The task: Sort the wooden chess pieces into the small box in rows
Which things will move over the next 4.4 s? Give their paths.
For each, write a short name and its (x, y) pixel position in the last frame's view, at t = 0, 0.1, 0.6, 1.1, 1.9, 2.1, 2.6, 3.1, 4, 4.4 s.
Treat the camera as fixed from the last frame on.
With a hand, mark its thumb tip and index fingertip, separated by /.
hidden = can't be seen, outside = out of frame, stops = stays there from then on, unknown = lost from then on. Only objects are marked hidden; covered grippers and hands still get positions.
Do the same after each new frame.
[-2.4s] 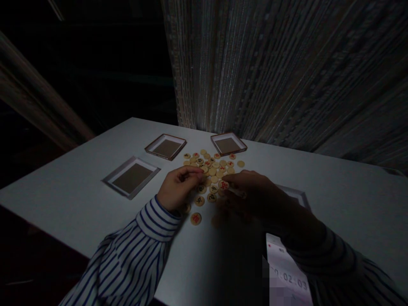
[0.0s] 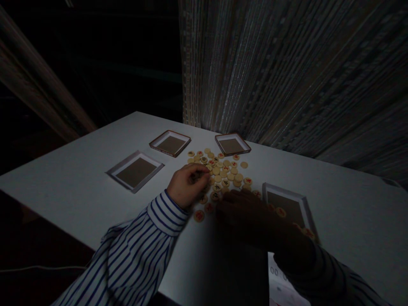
round wooden chess piece, red character: hidden hidden (224, 200) (227, 188) (226, 189) (225, 189) (225, 187) (225, 187) (219, 214) (218, 216)
left hand: (208, 174)/(209, 173) (208, 175)/(209, 172) (210, 174)/(212, 172) (221, 198)/(226, 180) (222, 198)/(226, 185) (222, 196)/(226, 185) (220, 189)/(222, 180) (222, 190)/(222, 184) (212, 180)/(213, 177) (221, 165)/(222, 162)
right hand: (221, 217)/(222, 218) (222, 217)/(222, 216) (226, 206)/(222, 200) (230, 193)/(223, 194) (230, 192)/(224, 195) (230, 190)/(226, 189) (229, 192)/(222, 183) (228, 196)/(221, 189) (220, 218)/(224, 220) (230, 202)/(233, 202)

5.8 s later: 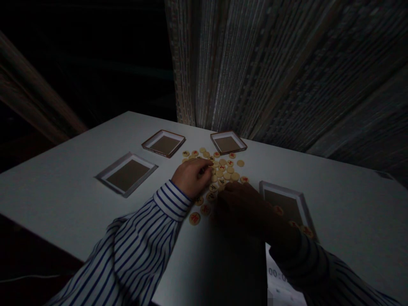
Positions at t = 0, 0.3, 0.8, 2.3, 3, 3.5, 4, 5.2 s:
round wooden chess piece, red character: hidden hidden (227, 187) (225, 181) (226, 180) (223, 183) (222, 203) hidden
left hand: (210, 169)/(213, 165) (210, 168)/(212, 164) (215, 171)/(219, 167) (226, 186)/(224, 178) (223, 177)/(224, 177) (221, 179)/(219, 177) (213, 169)/(213, 168) (213, 170)/(213, 169)
right hand: (218, 206)/(223, 206) (221, 201)/(224, 202) (230, 189)/(227, 190) (229, 182)/(228, 181) (229, 179)/(227, 179) (224, 187)/(218, 181) (224, 200)/(224, 199) (221, 201)/(227, 202)

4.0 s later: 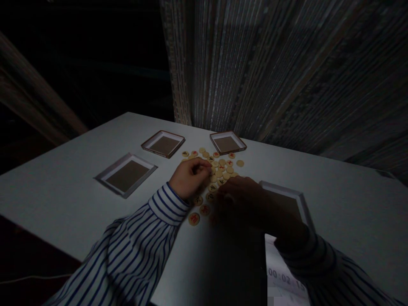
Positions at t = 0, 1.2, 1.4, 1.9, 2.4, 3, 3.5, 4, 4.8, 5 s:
left hand: (212, 169)/(212, 169) (211, 170)/(211, 170) (210, 170)/(211, 170) (208, 170)/(210, 169) (209, 172)/(212, 171) (212, 176)/(217, 173) (223, 187)/(223, 174) (225, 185)/(224, 176) stops
right hand: (223, 201)/(222, 200) (220, 202)/(226, 202) (223, 197)/(224, 195) (223, 196)/(223, 195) (224, 196)/(226, 198) (226, 185)/(226, 183) (227, 178)/(227, 179) stops

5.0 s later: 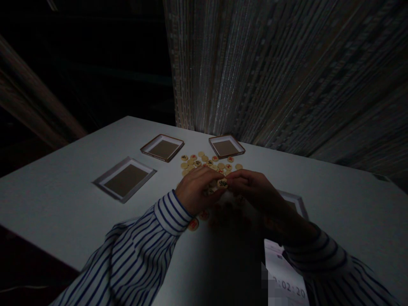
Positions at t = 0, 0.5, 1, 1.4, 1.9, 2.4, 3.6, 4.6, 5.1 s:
round wooden chess piece, black character: (222, 183) (224, 180) (225, 181) (226, 184) (230, 195) (229, 202) hidden hidden hidden
left hand: (224, 188)/(225, 179) (221, 186)/(221, 178) (221, 183)/(225, 178) (220, 184)/(224, 178) (208, 174)/(211, 168) (208, 173)/(210, 169) (213, 180)/(215, 177) (219, 184)/(221, 175) (225, 188)/(226, 176)
right hand: (227, 184)/(226, 183) (227, 183)/(223, 176) (227, 187)/(223, 177) (229, 190)/(226, 185) (238, 197)/(237, 195) (237, 198)/(237, 199) (237, 180)/(232, 175) (234, 177)/(230, 174) (231, 181)/(226, 179)

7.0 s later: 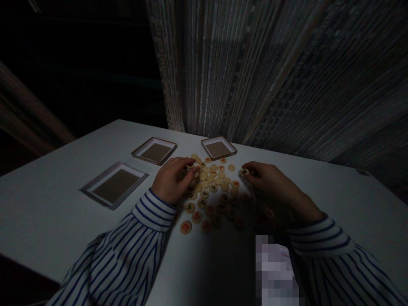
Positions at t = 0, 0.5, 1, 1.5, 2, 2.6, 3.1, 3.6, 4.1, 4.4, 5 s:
round wooden chess piece, black character: hidden hidden hidden hidden (192, 182) (194, 180) (195, 172) (197, 169) (200, 171) (201, 171) (206, 176)
left hand: (195, 169)/(195, 163) (191, 166)/(191, 160) (187, 164)/(188, 159) (193, 156)/(195, 159) (194, 188)/(196, 179) (194, 184)/(199, 177) (196, 175)/(203, 170) (198, 173)/(201, 167) (199, 171)/(204, 165) (200, 172)/(206, 165) (205, 176)/(206, 168)
right hand: (245, 174)/(241, 170) (243, 180)/(242, 177) (243, 180)/(243, 179) (232, 174)/(227, 169) (214, 180)/(211, 178) (215, 180)/(213, 178) (217, 178)/(214, 176) (217, 176)/(215, 176) (214, 176)/(208, 173) (205, 178)/(202, 170) (207, 183)/(204, 173)

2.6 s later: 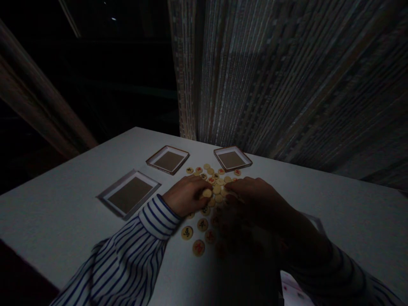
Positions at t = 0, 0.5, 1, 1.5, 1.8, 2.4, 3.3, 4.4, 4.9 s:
round wooden chess piece, black character: (207, 194) (209, 186) (211, 183) (214, 185) (216, 187) (221, 192) (230, 206) hidden hidden
left hand: (207, 198)/(212, 190) (210, 190)/(218, 185) (213, 188)/(216, 181) (215, 187)/(219, 179) (216, 188)/(221, 179) (221, 193)/(220, 182) (212, 179)/(212, 177) (210, 187)/(214, 185) (211, 187)/(214, 185)
right hand: (230, 196)/(227, 193) (232, 195)/(228, 191) (233, 192)/(230, 192) (230, 192)/(222, 188) (221, 196)/(217, 185) (222, 200)/(219, 189) (235, 210)/(234, 209) (229, 216)/(232, 216) (246, 201)/(243, 198)

